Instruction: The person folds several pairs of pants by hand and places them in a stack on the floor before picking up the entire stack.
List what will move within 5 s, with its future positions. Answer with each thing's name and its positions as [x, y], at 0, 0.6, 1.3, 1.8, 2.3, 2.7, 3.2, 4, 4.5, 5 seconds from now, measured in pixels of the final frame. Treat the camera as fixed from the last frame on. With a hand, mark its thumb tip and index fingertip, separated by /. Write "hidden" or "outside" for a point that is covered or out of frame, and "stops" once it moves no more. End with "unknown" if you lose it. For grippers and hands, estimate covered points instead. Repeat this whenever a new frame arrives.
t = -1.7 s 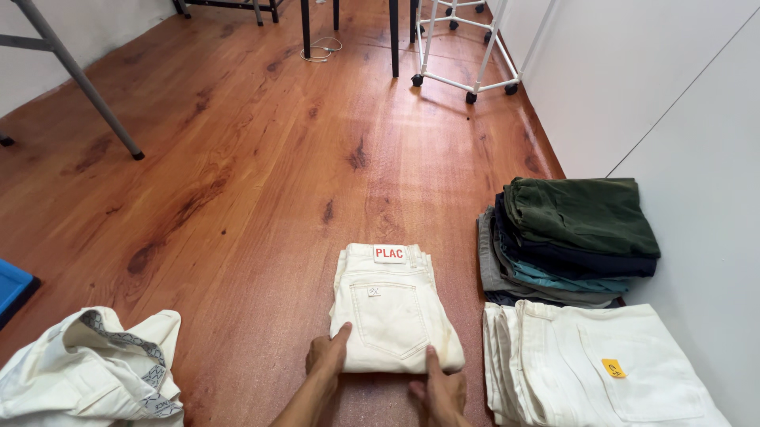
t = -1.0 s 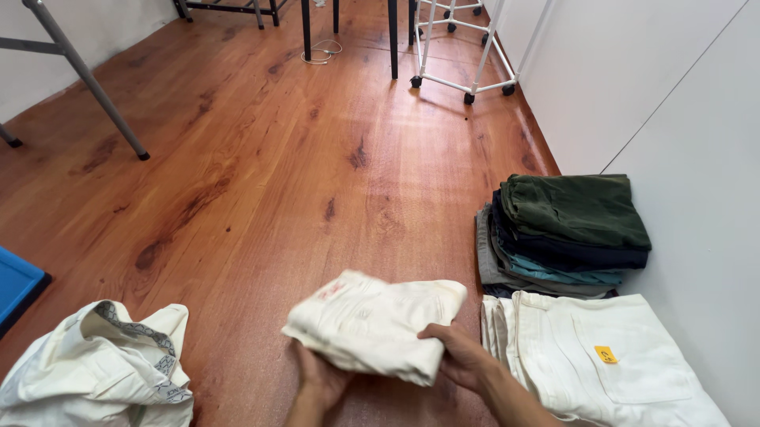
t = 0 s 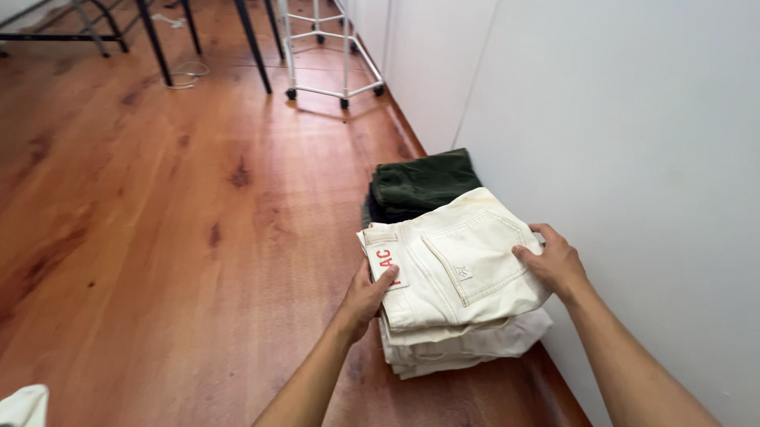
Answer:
cream jeans with red PLAC label: [457, 263] [470, 297] [418, 348] stops
off-white shorts with patterned waistband lining: [24, 408] [24, 408] [24, 408] [24, 408] outside outside [91, 402] [212, 280] [229, 295] [213, 317]
left hand: [397, 269]/[395, 257] [419, 311]/[388, 304] [238, 363]/[229, 348] outside outside [45, 371]/[44, 353] [119, 291]/[131, 254] [62, 258]/[95, 238] [74, 252]/[94, 239] [84, 252]/[96, 243]
right hand: [513, 252]/[528, 231] [514, 321]/[514, 300] [365, 293]/[363, 278] [128, 415]/[120, 388] outside outside/[41, 419] [178, 258]/[187, 211] [380, 187]/[376, 175] [402, 193]/[390, 184] [372, 241]/[371, 221]

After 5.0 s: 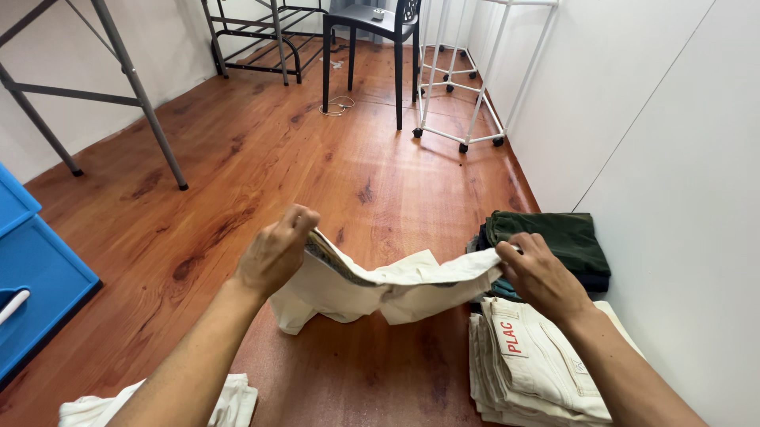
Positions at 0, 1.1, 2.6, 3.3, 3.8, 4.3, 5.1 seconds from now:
off-white shorts with patterned waistband lining: [380, 291] [390, 295] [399, 269] [421, 284] [419, 301] [436, 278] [395, 264]
left hand: [296, 222]/[306, 218] [303, 264]/[290, 258] [256, 191]/[277, 187] [428, 178]/[423, 188] [425, 177]/[438, 197] [378, 195]/[342, 160] [409, 177]/[406, 167]
right hand: [497, 271]/[501, 253] [505, 275]/[516, 277] [589, 203]/[570, 199] [453, 177]/[448, 176] [429, 204]/[430, 182] [493, 171]/[486, 157] [472, 218]/[484, 164]

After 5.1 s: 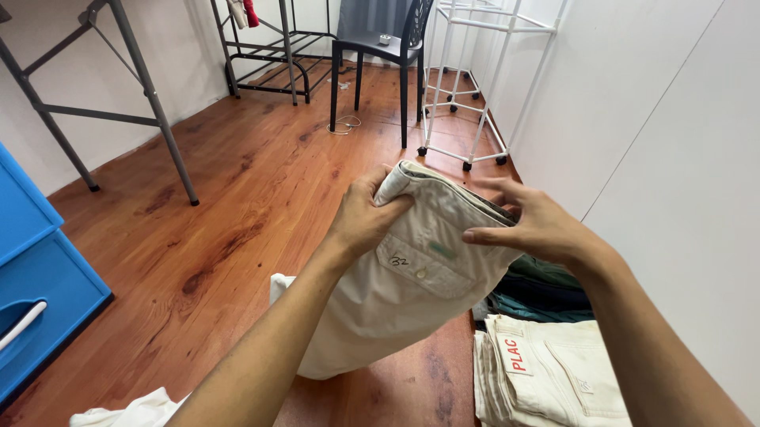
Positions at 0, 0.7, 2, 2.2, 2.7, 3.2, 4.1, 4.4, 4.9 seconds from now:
off-white shorts with patterned waistband lining: [398, 279] [437, 291] [439, 271] [429, 269] [420, 232] [390, 300] [373, 358] [374, 360] [384, 359]
left hand: [411, 198]/[408, 188] [385, 218]/[388, 198] [317, 272]/[320, 266] [316, 275]/[316, 273] [323, 225]/[325, 222] [312, 264]/[317, 261] [320, 365]/[300, 368] [323, 368]/[313, 361] [360, 368]/[365, 367]
right hand: [470, 236]/[481, 185] [480, 196]/[469, 184] [556, 191]/[544, 174] [531, 198]/[520, 185] [509, 166]/[506, 151] [477, 333]/[465, 326] [427, 405]/[428, 377] [434, 416]/[428, 394] [430, 420]/[423, 401]

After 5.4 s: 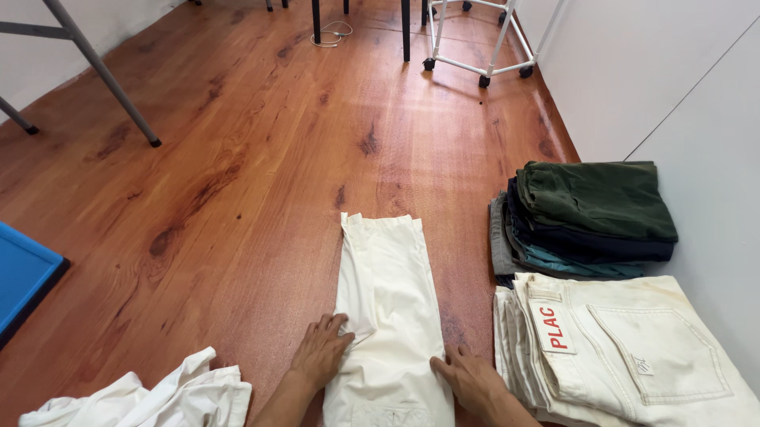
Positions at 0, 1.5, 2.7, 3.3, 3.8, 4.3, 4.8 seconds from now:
off-white shorts with patterned waistband lining: [387, 320] [386, 290] [390, 311] [405, 309] [377, 321] [434, 317] [660, 323]
left hand: [329, 345]/[348, 337] [356, 325]/[335, 306] [360, 324]/[352, 324] [370, 328]/[369, 332] [356, 331]/[372, 329] [372, 304]/[386, 297] [560, 305]/[545, 271]
right hand: [458, 382]/[438, 362] [432, 324]/[443, 309] [437, 330]/[453, 321] [418, 331]/[413, 356] [427, 321]/[423, 293] [491, 309]/[480, 272] [731, 324]/[739, 288]

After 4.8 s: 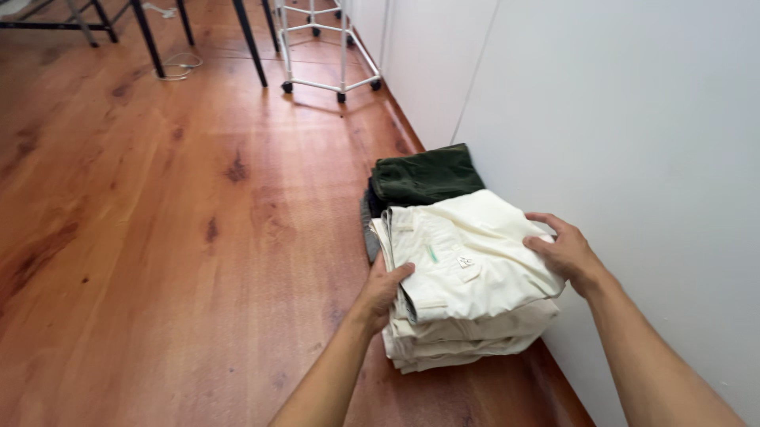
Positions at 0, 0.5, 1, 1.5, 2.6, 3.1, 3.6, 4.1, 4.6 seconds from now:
off-white shorts with patterned waistband lining: [465, 257] [466, 288] [485, 283] stops
white shorts with dark inner label: outside outside outside outside [170, 354] [279, 250] [238, 307] [274, 298] [275, 290]
left hand: [412, 267]/[401, 243] [431, 304]/[393, 271] [331, 340]/[334, 318] outside/[102, 417] [48, 407]/[64, 357] [133, 256]/[141, 258] [167, 217]/[158, 205] [282, 254]/[249, 203] [255, 245]/[257, 229]
right hand: [525, 246]/[529, 220] [525, 301]/[521, 288] [405, 269]/[409, 239] [203, 391]/[194, 350] [156, 324]/[154, 332] [294, 189]/[286, 190] [268, 284]/[290, 225] [267, 267]/[269, 247] [236, 281]/[282, 201]

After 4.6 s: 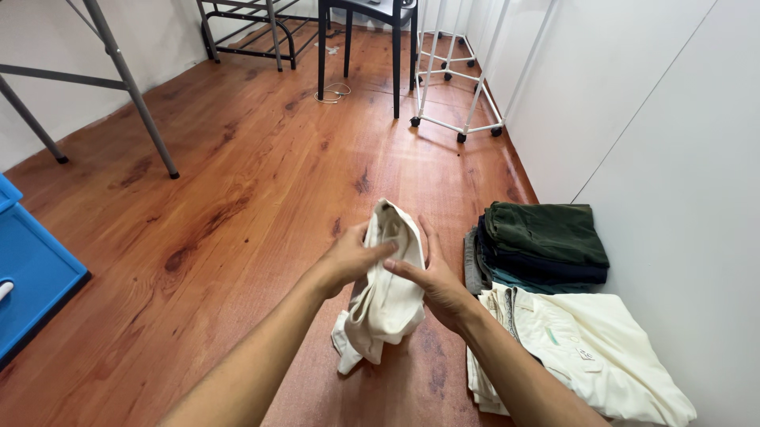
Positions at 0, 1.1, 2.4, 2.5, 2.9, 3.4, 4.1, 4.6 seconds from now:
white shorts with dark inner label: [382, 291] [383, 301] [392, 317] [393, 317] [397, 315] [396, 312] [383, 304] [387, 303]
left hand: [399, 245]/[396, 234] [355, 236]/[365, 228] [405, 257]/[405, 246] [408, 259]/[406, 249] [415, 272]/[415, 248] [421, 258]/[410, 243] [382, 254]/[376, 237] [352, 252]/[327, 248]
right hand: [392, 266]/[422, 217] [457, 262]/[436, 243] [421, 270]/[419, 254] [422, 267]/[422, 252] [435, 257]/[442, 250] [437, 253]/[440, 244] [454, 266]/[449, 239] [468, 261]/[474, 256]

